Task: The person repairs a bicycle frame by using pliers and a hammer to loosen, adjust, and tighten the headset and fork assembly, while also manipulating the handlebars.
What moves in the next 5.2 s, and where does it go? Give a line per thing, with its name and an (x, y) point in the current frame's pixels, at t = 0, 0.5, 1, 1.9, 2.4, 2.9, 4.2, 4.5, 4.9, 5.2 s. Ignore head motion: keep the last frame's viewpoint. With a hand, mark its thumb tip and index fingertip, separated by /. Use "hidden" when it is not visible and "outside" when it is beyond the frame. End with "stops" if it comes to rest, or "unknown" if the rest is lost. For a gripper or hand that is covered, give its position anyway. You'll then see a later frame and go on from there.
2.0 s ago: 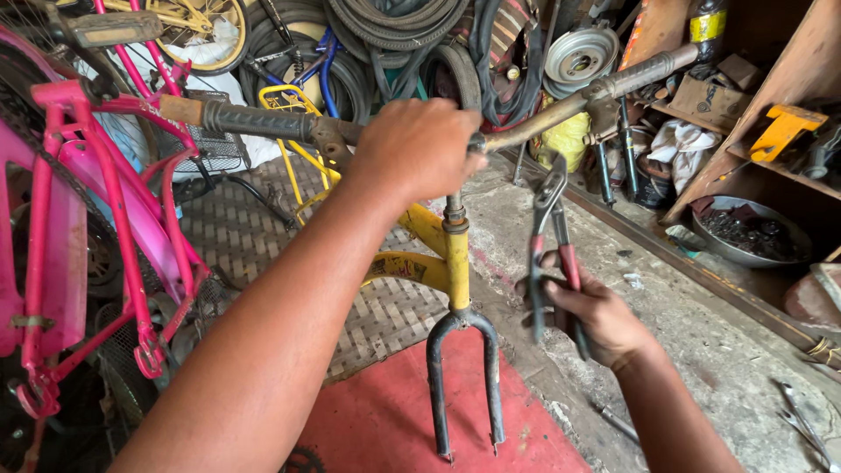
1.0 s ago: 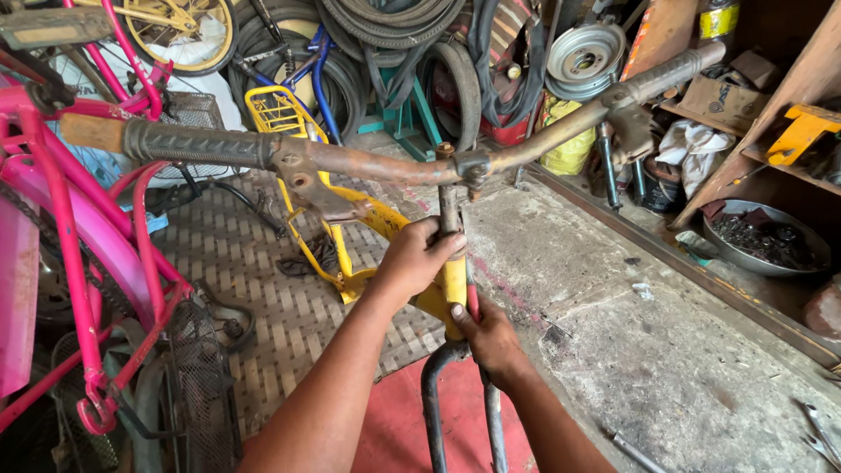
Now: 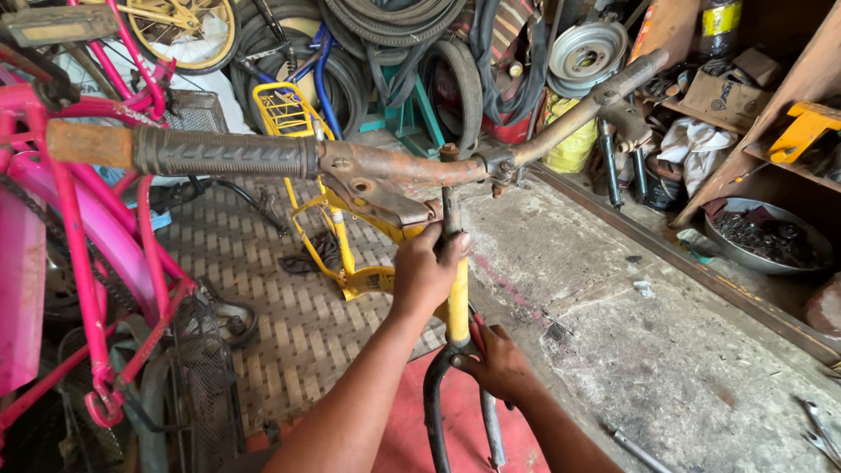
metal headset locknut: (452, 240) (450, 244) (456, 241) (457, 240) (455, 239) (454, 237) (456, 240) (455, 237) (465, 231) (467, 229)
left hand: (465, 236)/(452, 236) (468, 233)/(455, 234) (475, 240)/(461, 238) (465, 232)/(471, 230) (473, 237)/(474, 233) (470, 237)/(465, 234) (475, 237)/(459, 232) (476, 239)/(460, 239) (483, 234)/(472, 235) (471, 224)/(476, 225)
right hand: (453, 363)/(472, 325) (453, 365)/(472, 327) (454, 362)/(480, 317) (453, 361)/(484, 313) (455, 362)/(485, 316) (454, 361)/(482, 313) (455, 360)/(485, 313) (457, 361)/(485, 316) (460, 357)/(488, 322) (459, 356)/(489, 313)

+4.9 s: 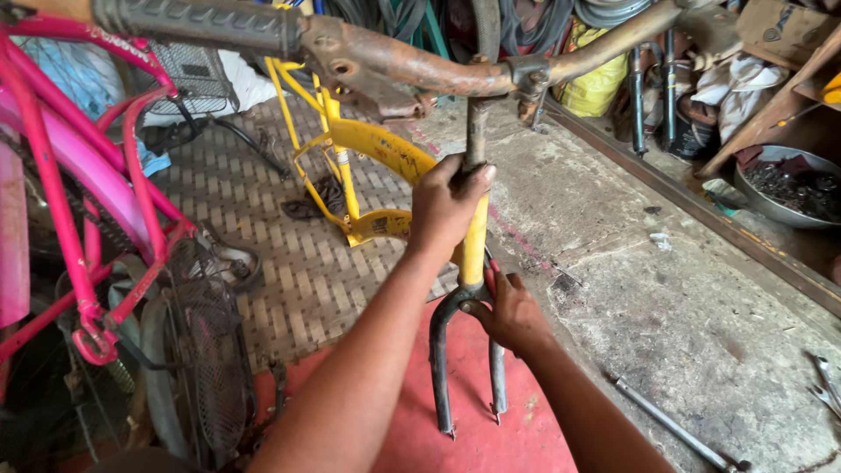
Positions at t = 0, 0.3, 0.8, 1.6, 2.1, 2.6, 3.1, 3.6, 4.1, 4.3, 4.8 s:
left hand: (495, 175)/(482, 176) (481, 162)/(487, 165) (482, 164)/(484, 158) (481, 175)/(494, 172) (477, 169)/(466, 165) (503, 171)/(479, 175) (499, 182)/(481, 186) (496, 180)/(475, 185) (488, 179)/(482, 184) (477, 171)/(452, 175) (486, 164)/(449, 165)

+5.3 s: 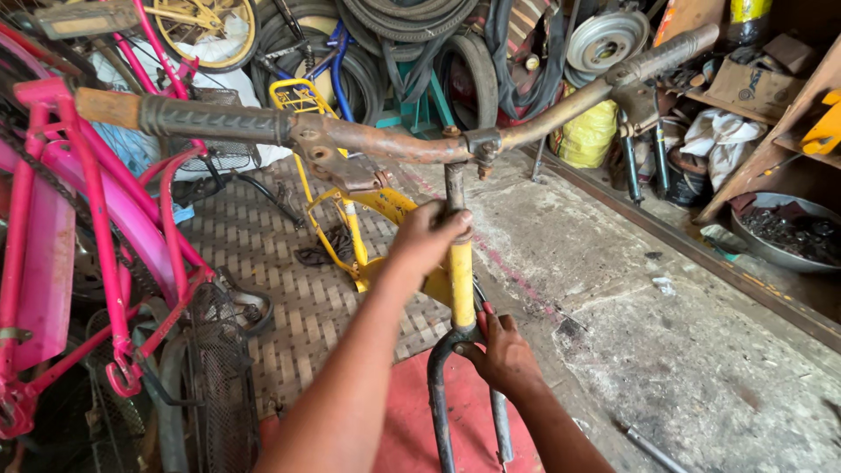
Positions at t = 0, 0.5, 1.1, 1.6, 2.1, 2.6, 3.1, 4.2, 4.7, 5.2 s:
left hand: (466, 215)/(457, 219) (464, 210)/(461, 216) (465, 218)/(473, 210) (476, 213)/(481, 215) (469, 224)/(475, 220) (471, 220)/(475, 217) (471, 214)/(470, 219) (465, 216)/(448, 215) (472, 213)/(456, 216) (557, 198)/(540, 106)
right hand: (458, 348)/(491, 303) (457, 347)/(489, 303) (458, 348)/(492, 304) (462, 349)/(490, 306) (458, 353)/(490, 312) (459, 347)/(490, 305) (459, 347)/(491, 303) (458, 349)/(488, 307) (459, 346)/(492, 305) (480, 330)/(495, 311)

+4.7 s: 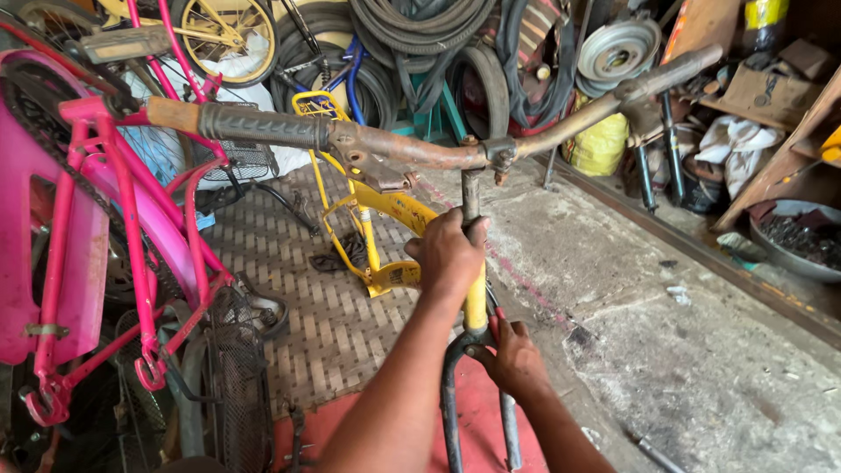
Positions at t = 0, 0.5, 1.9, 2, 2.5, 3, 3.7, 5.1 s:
red-handled pliers: (495, 318) (502, 309) (513, 265) (517, 266) (526, 245) (531, 212) (589, 38) (451, 94)
yellow bicycle frame with rusty handlebars and fork: (474, 286) (466, 289) (467, 294) (468, 295) (445, 288) (457, 279) (448, 301) (470, 282)
metal headset locknut: (472, 226) hidden (464, 239) (465, 239) (458, 240) (470, 244) (446, 237) (468, 234)
left hand: (482, 219)/(466, 222) (559, 205)/(543, 120) (479, 176)/(472, 154) (481, 177)/(474, 157) (430, 188)/(437, 188) (430, 195)/(433, 190) (492, 108)/(472, 107) (483, 224)/(476, 223)
right hand: (469, 349)/(502, 310) (490, 335)/(505, 316) (542, 326)/(539, 288) (542, 325)/(546, 288) (593, 255)/(565, 237) (560, 197)/(544, 192) (595, 110)/(613, 102) (473, 148)/(486, 151)

